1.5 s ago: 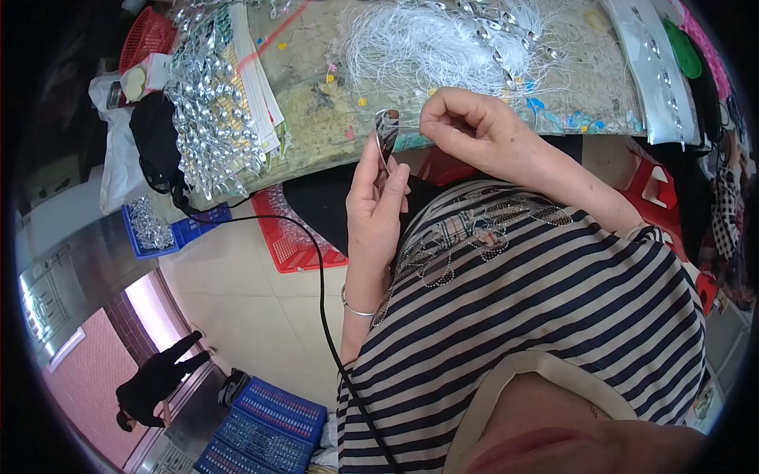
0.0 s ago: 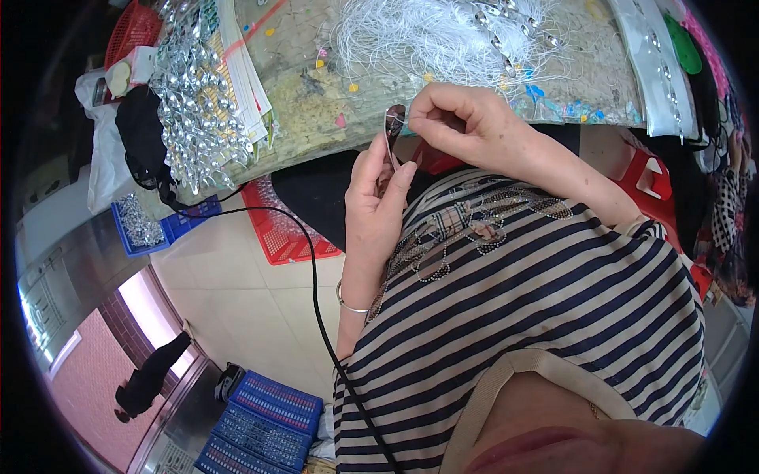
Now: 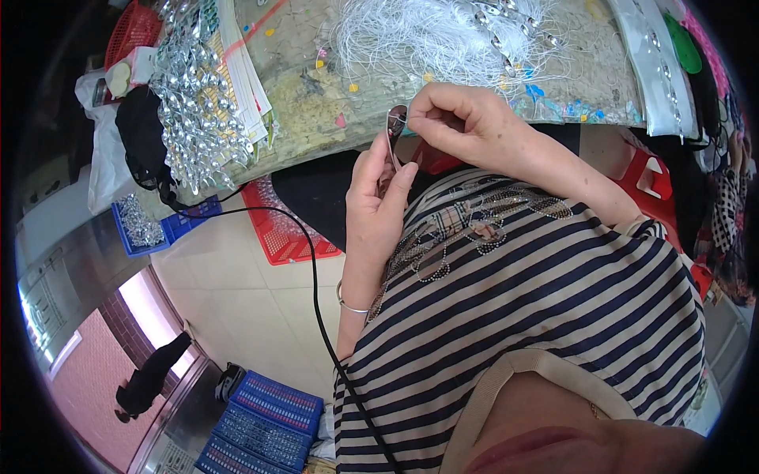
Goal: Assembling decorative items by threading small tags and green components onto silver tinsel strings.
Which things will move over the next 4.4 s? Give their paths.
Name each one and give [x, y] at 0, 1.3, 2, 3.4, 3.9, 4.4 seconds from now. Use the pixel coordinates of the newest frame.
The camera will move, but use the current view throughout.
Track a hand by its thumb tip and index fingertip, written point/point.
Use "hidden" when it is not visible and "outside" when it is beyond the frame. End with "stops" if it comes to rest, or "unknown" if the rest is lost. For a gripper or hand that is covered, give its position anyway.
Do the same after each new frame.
twisted silver tinsel strip: [394, 134] [411, 160] [329, 271] [341, 250] [344, 244] [346, 247]
thin white string: [401, 121] hidden [427, 163] [429, 123] [424, 135] [440, 138]
left hand: [412, 172]/[386, 130] [421, 174]/[416, 138] [388, 193]/[390, 188] [417, 148]/[425, 140] [423, 152]/[429, 142] [435, 163]/[442, 154]
right hand: [422, 128]/[423, 127] [407, 136]/[404, 145] [478, 125]/[479, 123] [447, 97]/[442, 99] [443, 136]/[431, 140] [444, 110]/[427, 111]

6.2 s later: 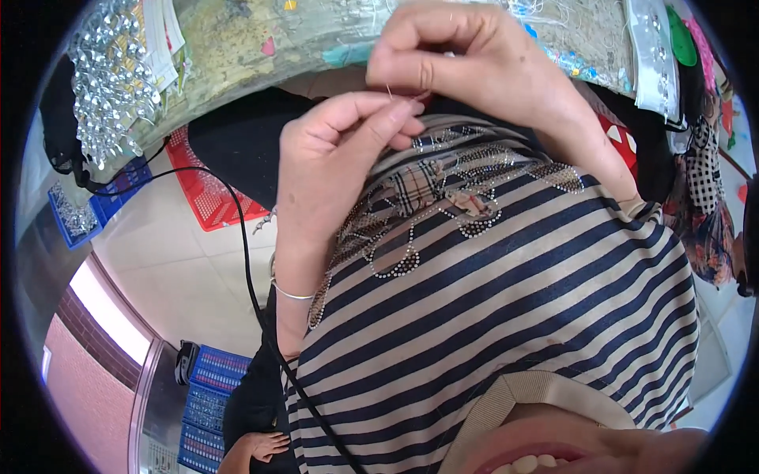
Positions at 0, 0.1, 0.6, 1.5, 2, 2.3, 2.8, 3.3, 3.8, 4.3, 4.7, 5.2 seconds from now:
twisted silver tinsel strip: [266, 220] [263, 219] [286, 241] hidden hidden hidden hidden [320, 246] [305, 244] [305, 238] stops
thin white string: [389, 91] [387, 74] [397, 68] [450, 110] [441, 76] [409, 73] [395, 92] [419, 102] [408, 104] [373, 90] [385, 87] [393, 95]
left hand: [400, 108]/[408, 98] [395, 108]/[403, 93] [393, 80]/[392, 61] [444, 118]/[440, 106] [398, 102]/[393, 89] [400, 94]/[394, 80] [394, 104]/[400, 92] [417, 124]/[409, 124] [402, 114]/[404, 111] [369, 105]/[367, 94] [383, 106]/[381, 95] [386, 113]/[382, 97]
right hand: [393, 60]/[383, 66] [391, 31]/[382, 41] [425, 44]/[405, 52] [477, 120]/[460, 98] [480, 46]/[465, 69] [442, 82]/[433, 82] [425, 114]/[423, 105] [437, 104]/[433, 110] [407, 98]/[402, 92] [422, 109]/[411, 97] [424, 95]/[422, 81] [432, 96]/[437, 82]

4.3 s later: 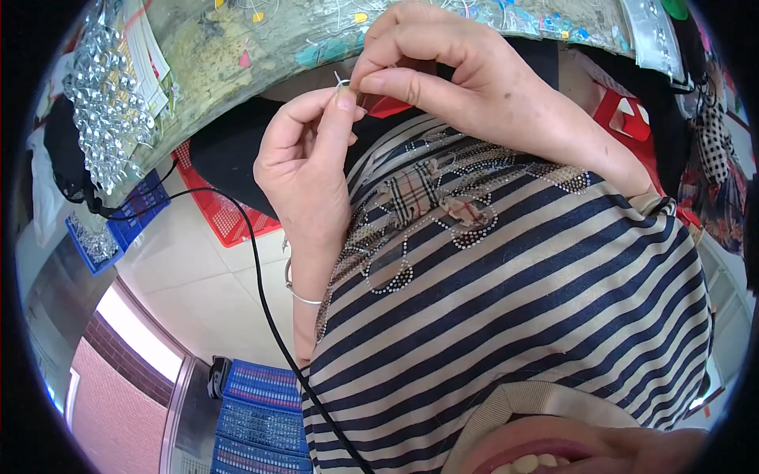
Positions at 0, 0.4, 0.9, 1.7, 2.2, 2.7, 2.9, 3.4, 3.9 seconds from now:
twisted silver tinsel strip: [293, 240] [293, 236] [296, 235] [290, 236] [299, 236] [304, 243] [293, 238] [310, 192] [330, 147]
thin white string: [342, 81] [356, 77] [367, 83] [369, 84] [377, 88] [394, 95] [398, 88] [432, 77] [412, 21]
left hand: [344, 98]/[342, 87] [359, 97]/[357, 87] [366, 104]/[361, 88] [363, 99]/[372, 88] [375, 104]/[374, 92] [396, 106]/[391, 95] [397, 104]/[394, 95] [384, 149]/[391, 142] [343, 181]/[337, 162]
right hand: [389, 90]/[377, 80] [396, 77]/[391, 63] [405, 77]/[407, 61] [394, 91]/[404, 84] [399, 99]/[394, 88] [412, 88]/[406, 92] [409, 78]/[403, 90] outside outside

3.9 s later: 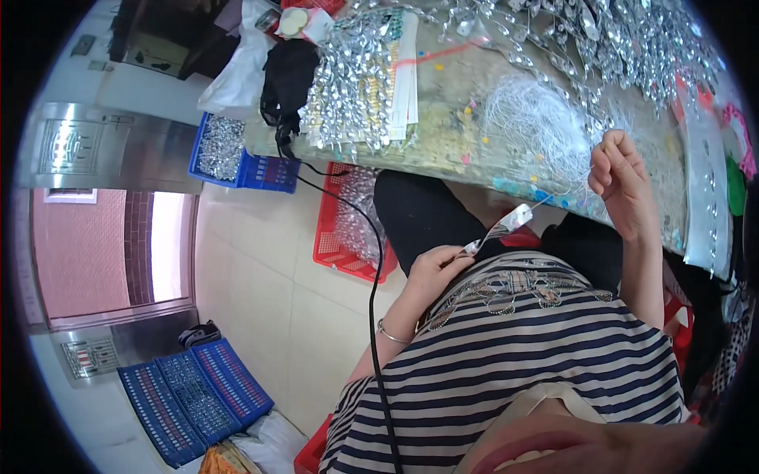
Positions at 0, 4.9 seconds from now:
left hand: [471, 263]/[473, 251] [495, 215]/[504, 209]

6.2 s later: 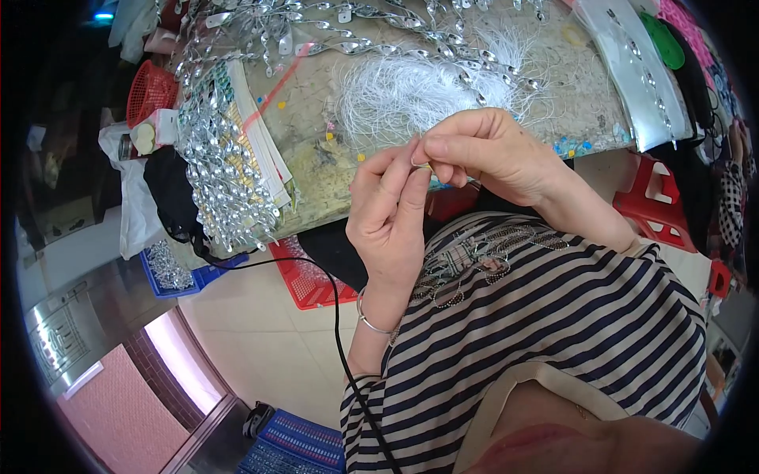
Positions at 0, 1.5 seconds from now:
right hand: [430, 144]/[415, 155] [431, 160]/[417, 160]

